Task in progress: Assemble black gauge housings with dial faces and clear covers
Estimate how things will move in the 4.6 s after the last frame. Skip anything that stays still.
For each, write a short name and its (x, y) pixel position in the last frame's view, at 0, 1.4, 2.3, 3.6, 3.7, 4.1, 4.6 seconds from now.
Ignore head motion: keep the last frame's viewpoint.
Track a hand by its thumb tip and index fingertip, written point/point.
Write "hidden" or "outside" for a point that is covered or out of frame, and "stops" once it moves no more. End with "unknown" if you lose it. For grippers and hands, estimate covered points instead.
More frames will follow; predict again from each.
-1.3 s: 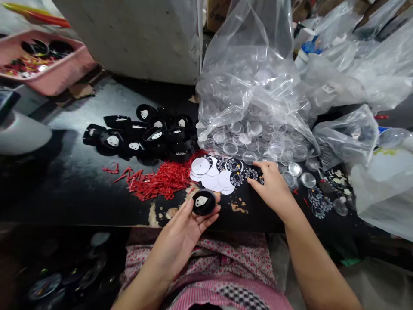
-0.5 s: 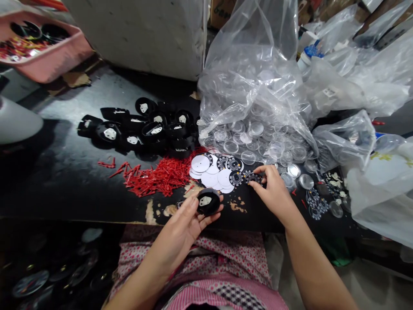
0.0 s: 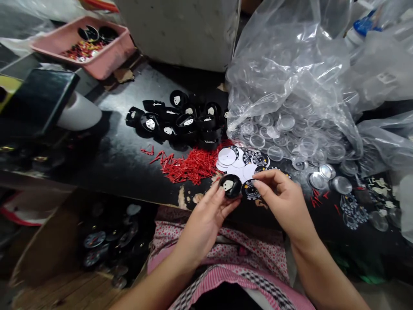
black gauge housing: (230, 186) (231, 192) (191, 193) (215, 184) (215, 184) (214, 190) (217, 189)
black printed dial face: (252, 189) (235, 195) (192, 192) (215, 183) (217, 183) (218, 190) (219, 187)
left hand: (223, 186)/(230, 176) (237, 198)/(237, 182) (191, 192)/(193, 185) (216, 188)/(216, 177) (217, 188)/(218, 176) (218, 195)/(217, 184) (220, 193)/(220, 176)
right hand: (253, 181)/(252, 180) (240, 196)/(237, 195) (215, 181)/(218, 182) (221, 191)/(222, 198) (223, 191)/(224, 197) (224, 195)/(225, 205) (229, 193)/(224, 192)

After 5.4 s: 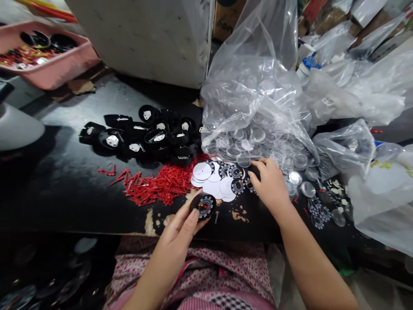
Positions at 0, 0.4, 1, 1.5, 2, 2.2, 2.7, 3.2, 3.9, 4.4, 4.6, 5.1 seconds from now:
black gauge housing: (203, 207) (203, 206) (203, 206) (200, 205) (206, 220) (202, 220) hidden hidden hidden hidden hidden hidden
clear round cover: (244, 160) (244, 162) (250, 170) (250, 177) (206, 215) (203, 215) hidden hidden hidden hidden hidden hidden
black gauge housing: (134, 150) (134, 150) (134, 150) (134, 150) (134, 150) (134, 150) (134, 150) (101, 160) (182, 194) (185, 201) (188, 198) (202, 205)
black printed dial face: hidden hidden hidden hidden hidden hidden hidden hidden (205, 195) (215, 199) (213, 199) (204, 207)
left hand: (195, 209)/(199, 193) (196, 207)/(200, 192) (195, 207)/(202, 192) (191, 203)/(204, 194) (214, 222)/(216, 202) (209, 224)/(211, 203) (97, 187)/(95, 170) (102, 166)/(103, 155) (167, 191)/(186, 184) (171, 197)/(189, 189) (180, 199)/(187, 187) (198, 212)/(200, 191)
right hand: (253, 171)/(252, 161) (248, 169)/(243, 157) (254, 177)/(248, 169) (250, 176)/(248, 165) (207, 194)/(213, 211) (200, 195)/(207, 214) (174, 222)/(183, 239) (229, 187)/(226, 179) (207, 205)/(206, 209) (214, 198)/(209, 186) (220, 198)/(215, 181) (209, 199)/(212, 201)

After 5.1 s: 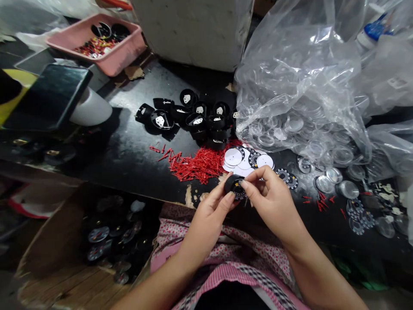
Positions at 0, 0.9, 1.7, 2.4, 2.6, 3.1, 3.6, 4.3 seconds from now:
black gauge housing: (235, 187) (235, 194) (188, 175) (190, 183) (203, 183) (190, 176) (213, 179) (215, 183)
black printed dial face: (238, 189) (237, 195) (189, 174) (190, 183) (204, 183) (192, 175) (215, 178) (218, 184)
left hand: (233, 193)/(233, 174) (239, 197)/(242, 182) (187, 177)/(189, 167) (188, 184)/(191, 175) (199, 183)/(201, 173) (190, 176)/(192, 168) (215, 184)/(213, 174) (219, 191)/(216, 180)
right hand: (243, 182)/(246, 184) (240, 189)/(241, 185) (214, 170)/(216, 172) (224, 174)/(226, 179) (221, 179)/(222, 182) (229, 175)/(227, 179) (221, 184)/(221, 192) (225, 189)/(227, 199)

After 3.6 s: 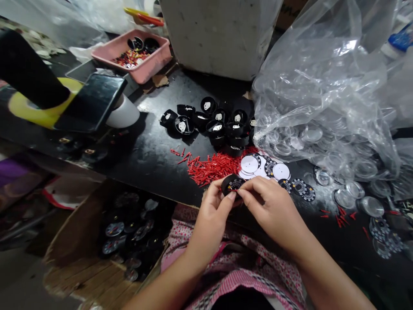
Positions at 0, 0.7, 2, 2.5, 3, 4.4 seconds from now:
black gauge housing: (232, 185) (236, 190) (242, 190) (247, 188) (253, 206) hidden
black printed dial face: (235, 184) (239, 191) (245, 191) (247, 187) hidden hidden
red gauge needle: hidden (239, 192) hidden (247, 188) hidden hidden
clear round cover: hidden hidden hidden (264, 177) (253, 202) hidden
black gauge housing: (182, 126) (182, 126) (182, 126) (182, 126) (182, 126) (167, 121)
left hand: (235, 191)/(233, 180) (240, 198)/(237, 187) (240, 189)/(242, 180) (235, 184)/(246, 180) (262, 208)/(262, 189) (170, 121)/(160, 104)
right hand: (241, 191)/(241, 199) (246, 196)/(248, 206) (254, 183)/(252, 188) (272, 175)/(263, 165) (259, 179)/(259, 199) (224, 223)/(217, 221)

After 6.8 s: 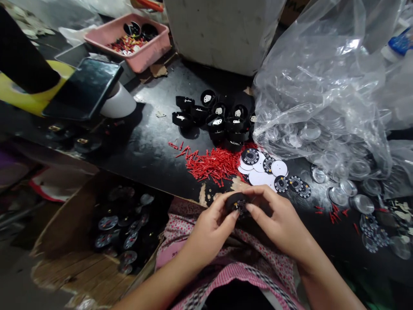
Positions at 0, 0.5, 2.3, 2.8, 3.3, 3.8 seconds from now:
black gauge housing: (236, 205) (209, 191) (234, 186) (244, 185) (241, 181) (244, 198)
black printed dial face: (239, 208) (212, 190) (235, 186) (238, 184) (240, 181) hidden
red gauge needle: hidden hidden (235, 190) (238, 185) (240, 182) hidden
clear round cover: hidden hidden hidden hidden (272, 152) (245, 193)
left hand: (238, 206)/(240, 192) (214, 190)/(216, 182) (235, 194)/(235, 174) (238, 191)/(236, 174) (232, 178)/(240, 174) (251, 200)/(253, 181)
right hand: (249, 201)/(242, 193) (239, 183)/(241, 189) (244, 194)/(241, 195) (258, 177)/(255, 183) (275, 151)/(272, 146) (248, 172)/(250, 190)

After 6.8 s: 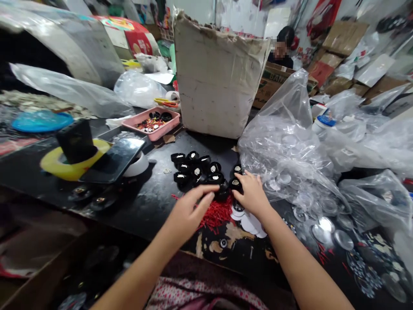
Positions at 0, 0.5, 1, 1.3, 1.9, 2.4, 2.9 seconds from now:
black gauge housing: hidden (234, 249) (233, 239) (226, 225) (238, 236) (233, 250) (199, 240)
black printed dial face: hidden (268, 212) (266, 206) (239, 232) (242, 238) (235, 251) (201, 240)
left hand: (212, 191)/(217, 187) (229, 241)/(236, 231) (227, 232)/(234, 225) (217, 221)/(230, 216) (238, 237)/(240, 224) (238, 253)/(237, 239) (201, 241)/(200, 235)
right hand: (236, 192)/(235, 174) (263, 226)/(260, 211) (272, 207)/(266, 206) (245, 237)/(240, 228) (244, 230)/(243, 231) (241, 246)/(238, 240) (220, 229)/(223, 232)

